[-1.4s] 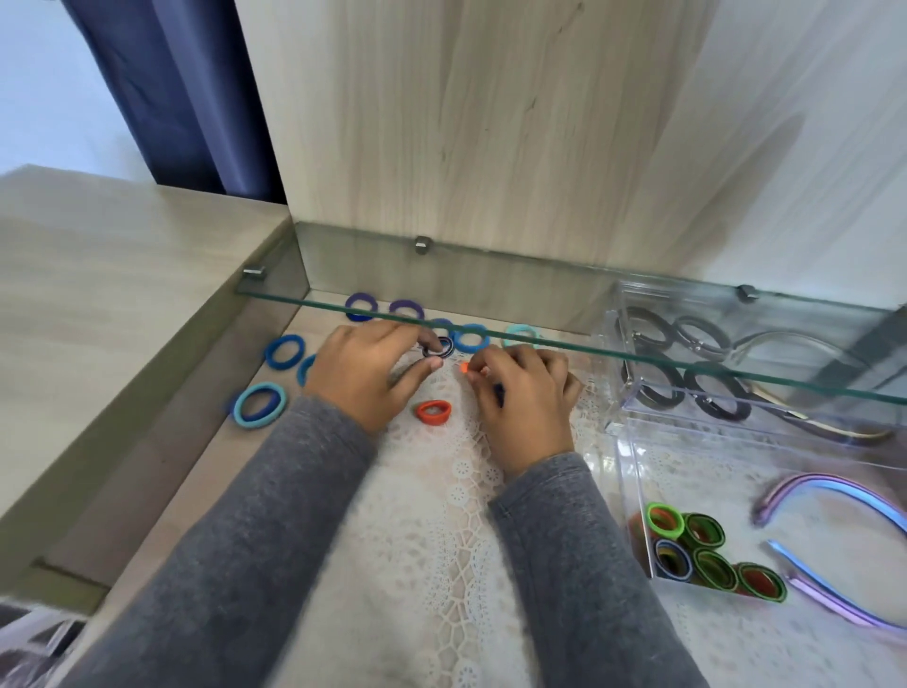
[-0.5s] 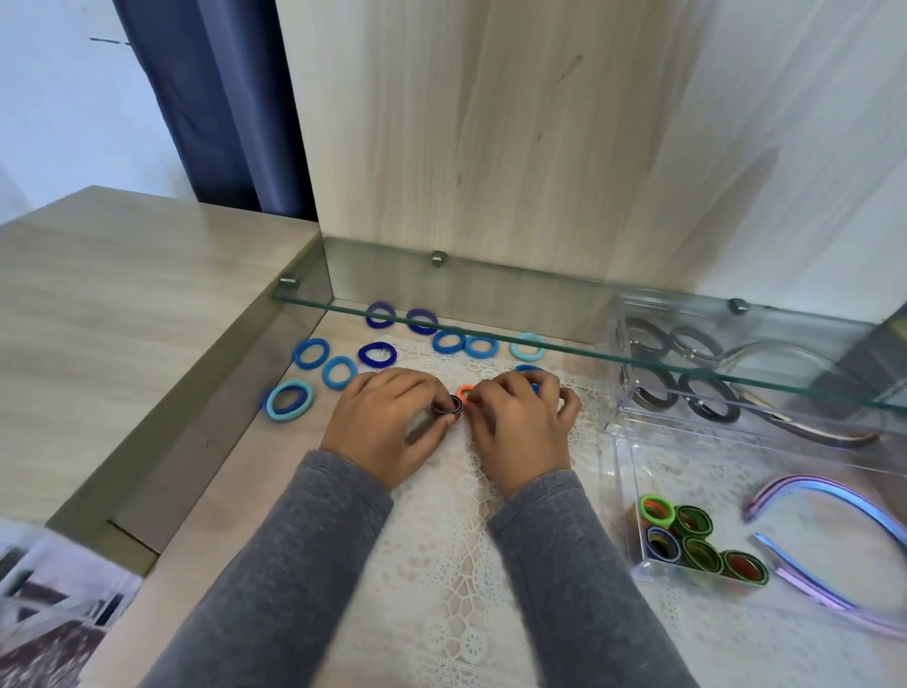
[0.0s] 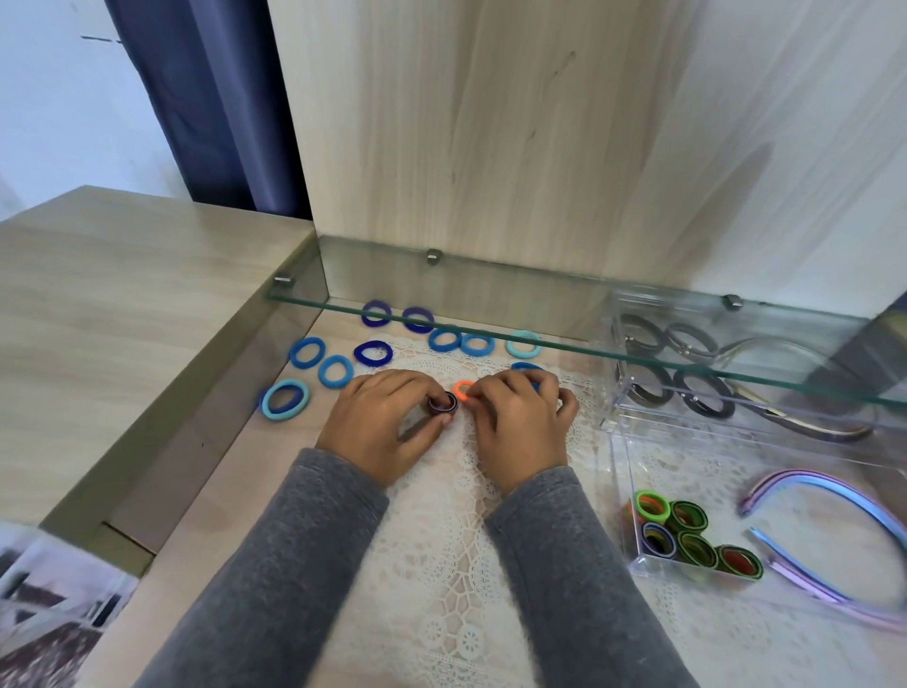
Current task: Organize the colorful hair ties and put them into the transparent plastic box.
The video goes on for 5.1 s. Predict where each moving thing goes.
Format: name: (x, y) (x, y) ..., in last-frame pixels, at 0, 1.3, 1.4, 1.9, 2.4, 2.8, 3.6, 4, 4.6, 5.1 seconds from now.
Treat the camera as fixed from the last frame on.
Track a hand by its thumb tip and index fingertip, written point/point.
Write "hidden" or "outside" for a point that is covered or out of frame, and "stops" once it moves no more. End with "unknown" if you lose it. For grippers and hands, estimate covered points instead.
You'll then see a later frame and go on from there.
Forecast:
red hair tie: (442, 407) (442, 407) (442, 407) (442, 407) (477, 459) (529, 474) (736, 511) (718, 519) hidden hidden
bright orange hair tie: (465, 390) (440, 397) (440, 396) (453, 411) (481, 449) (535, 459) (752, 494) (731, 504) (729, 524) (735, 535)
left hand: (443, 419)/(444, 402) (393, 386)/(394, 343) (393, 386)/(396, 343) (398, 394)/(411, 359) (438, 465)/(468, 428) (496, 477)/(536, 438) (700, 482)/(749, 468) (673, 488)/(724, 471) (688, 530)/(730, 507) (687, 546)/(732, 530)
right hand: (473, 399)/(471, 398) (450, 410)/(444, 402) (446, 417)/(442, 403) (450, 416)/(447, 402) (484, 444)/(474, 435) (523, 459)/(526, 448) (725, 510)/(719, 489) (724, 517)/(707, 503) (758, 525)/(706, 505) (770, 528)/(706, 525)

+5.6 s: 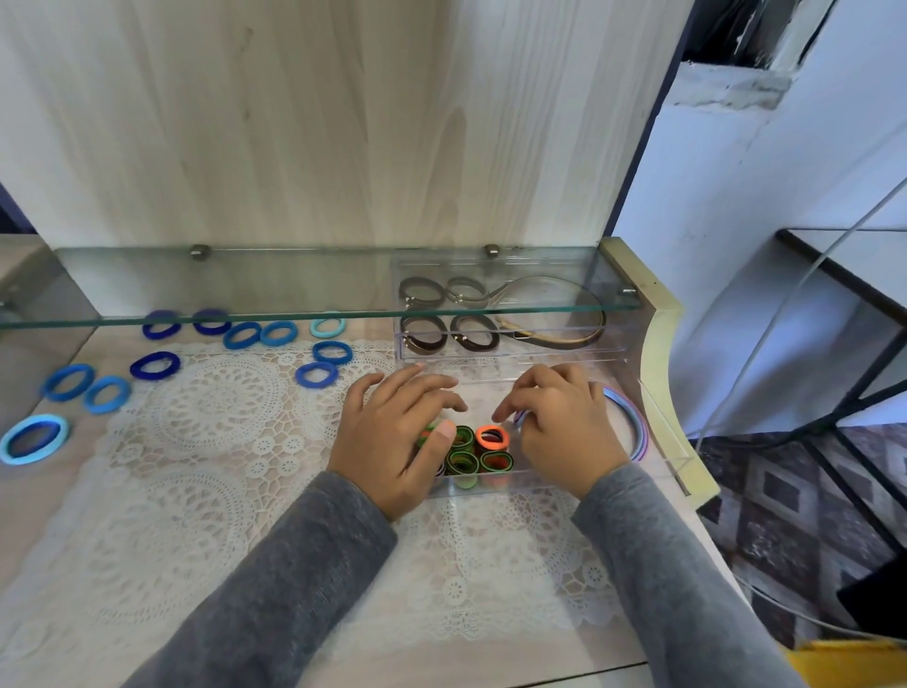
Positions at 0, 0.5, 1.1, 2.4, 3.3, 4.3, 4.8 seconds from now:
periwinkle blue hair tie: (316, 374) (316, 374) (316, 374) (316, 374) (304, 384) (229, 430) (229, 430)
sky blue hair tie: (108, 394) (108, 394) (108, 394) (108, 394) (148, 404) (229, 422) (229, 422)
medium blue hair tie: (332, 352) (332, 352) (332, 352) (332, 352) (332, 352) (332, 352) (319, 369)
left hand: (444, 413)/(463, 408) (442, 402)/(462, 423) (406, 397)/(431, 426) (246, 422)/(237, 392) (145, 420)/(146, 416) (182, 418)/(184, 372) (184, 417)/(185, 371)
right hand: (529, 410)/(491, 411) (524, 416)/(492, 427) (522, 415)/(486, 422) (320, 389)/(310, 367) (313, 399)/(312, 383) (275, 411)/(254, 385) (322, 389)/(326, 366)

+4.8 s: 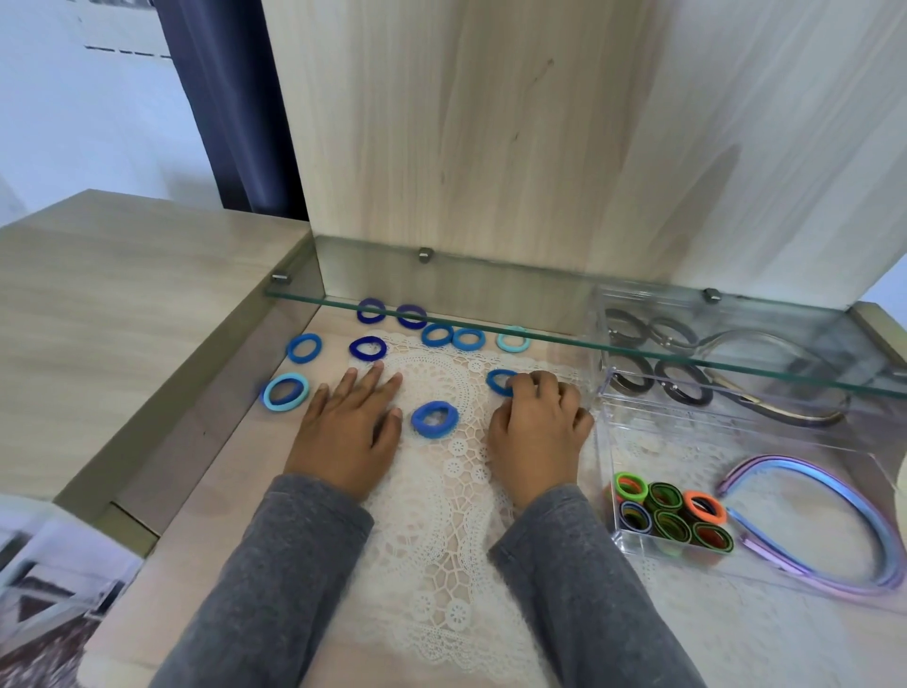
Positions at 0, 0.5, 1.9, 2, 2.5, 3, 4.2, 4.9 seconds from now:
periwinkle blue hair tie: (434, 424) (434, 424) (455, 454) (462, 460) (468, 484) (543, 479) (636, 463) (640, 469)
sky blue hair tie: (435, 417) (435, 417) (455, 447) (464, 454) (470, 477) (545, 472) (636, 456) (639, 463)
medium blue hair tie: (505, 382) (434, 403) (456, 438) (463, 444) (472, 465) (544, 459) (631, 448) (637, 454)
left hand: (393, 402)/(396, 359) (394, 403)/(396, 360) (392, 409)/(409, 398) (403, 422)/(424, 413) (425, 484)/(465, 442) (493, 472)/(535, 433) (585, 449)/(624, 422) (581, 446)/(619, 421)
right hand: (511, 404)/(514, 381) (462, 408)/(450, 407) (476, 453)/(452, 427) (480, 457)/(455, 432) (482, 479)/(464, 460) (558, 473)/(536, 451) (649, 455)/(624, 436) (663, 448)/(614, 442)

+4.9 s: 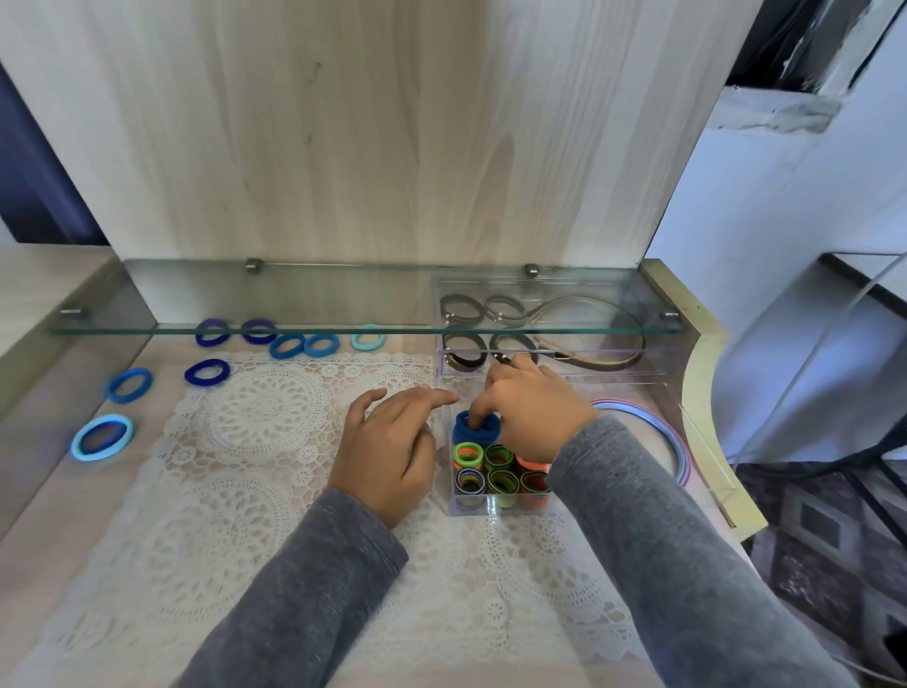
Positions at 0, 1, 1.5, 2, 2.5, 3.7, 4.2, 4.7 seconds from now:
navy hair tie: (207, 372) (207, 372) (207, 372) (207, 372) (207, 372) (234, 392) (292, 406) (290, 410)
mint hair tie: (367, 339) (367, 339) (367, 339) (367, 339) (367, 339) (365, 335) (357, 359) (284, 397)
left hand: (417, 427)/(454, 397) (435, 442)/(465, 425) (437, 444)/(464, 430) (375, 411)/(400, 387) (271, 430)/(254, 393) (236, 401)/(229, 397) (285, 410)/(283, 401) (237, 394)/(229, 370)
right hand: (495, 413)/(456, 418) (518, 400)/(488, 408) (495, 412)/(482, 414) (504, 400)/(489, 392) (339, 428)/(350, 401) (351, 366)/(366, 341) (357, 368)/(363, 360) (292, 410)/(292, 408)

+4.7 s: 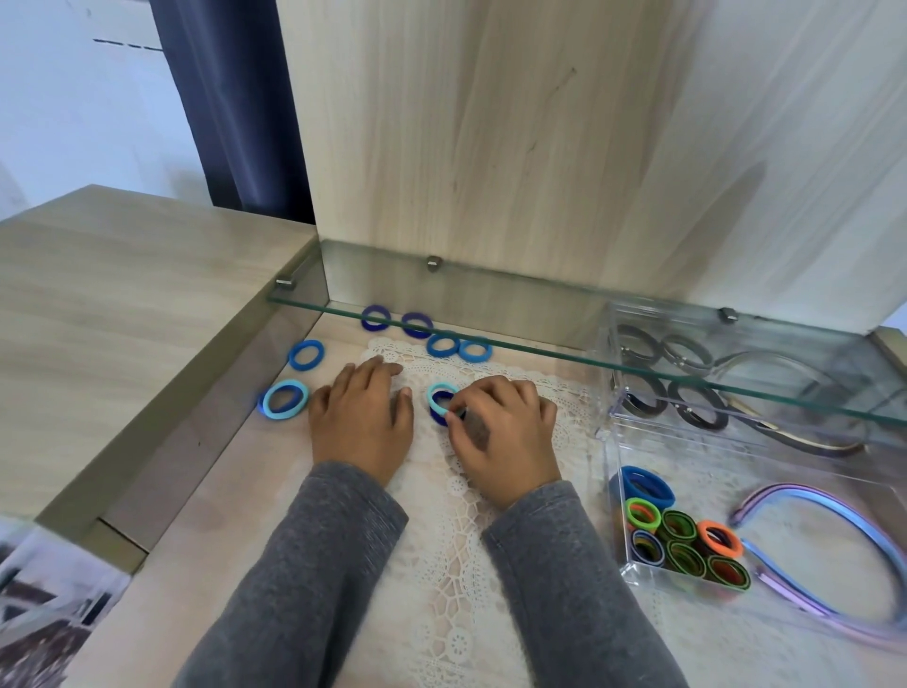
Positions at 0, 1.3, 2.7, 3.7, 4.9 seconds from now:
navy hair tie: (444, 411) (444, 411) (444, 411) (470, 444) (687, 470)
mint hair tie: (444, 399) (446, 407) (446, 407) (472, 441) (696, 466)
medium blue hair tie: (444, 345) (425, 371) (449, 401) (473, 434) (704, 460)
left hand: (398, 385)/(391, 359) (413, 379)/(417, 371) (403, 378)/(403, 343) (405, 388)/(422, 362) (629, 461)/(677, 422)
right hand: (452, 415)/(451, 413) (497, 401)/(502, 385) (472, 420)/(455, 398) (474, 444)/(465, 418) (712, 473)/(687, 450)

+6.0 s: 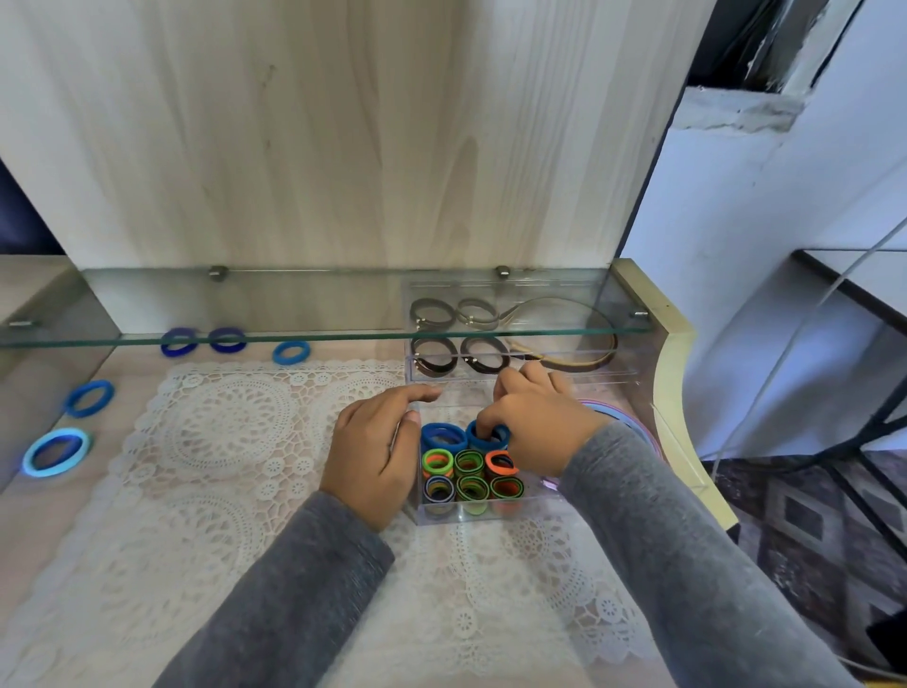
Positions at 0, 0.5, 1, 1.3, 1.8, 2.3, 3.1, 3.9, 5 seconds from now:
sky blue hair tie: (292, 352) (292, 352) (292, 352) (292, 352) (292, 352) (292, 352) (294, 372) (213, 426) (214, 428)
pale turquoise hair tie: (55, 452) (55, 452) (55, 452) (55, 452) (55, 452) (77, 448) (224, 428) (216, 434) (216, 434)
indigo blue hair tie: (55, 455) (55, 455) (55, 455) (55, 455) (55, 455) (55, 455) (55, 455) (92, 441) (213, 421)
left hand: (410, 408)/(438, 390) (408, 407)/(436, 391) (365, 413)/(385, 386) (284, 441)/(285, 410) (186, 451)/(142, 415) (86, 472)/(82, 443) (203, 457)/(216, 440) (93, 465)/(100, 452) (143, 430)/(146, 394)
right hand: (500, 430)/(467, 427) (499, 434)/(465, 427) (491, 399)/(460, 399) (364, 411)/(348, 392) (284, 439)/(295, 401) (281, 402)/(297, 354) (278, 375)/(298, 362) (231, 431)/(223, 429) (255, 423)/(226, 406)

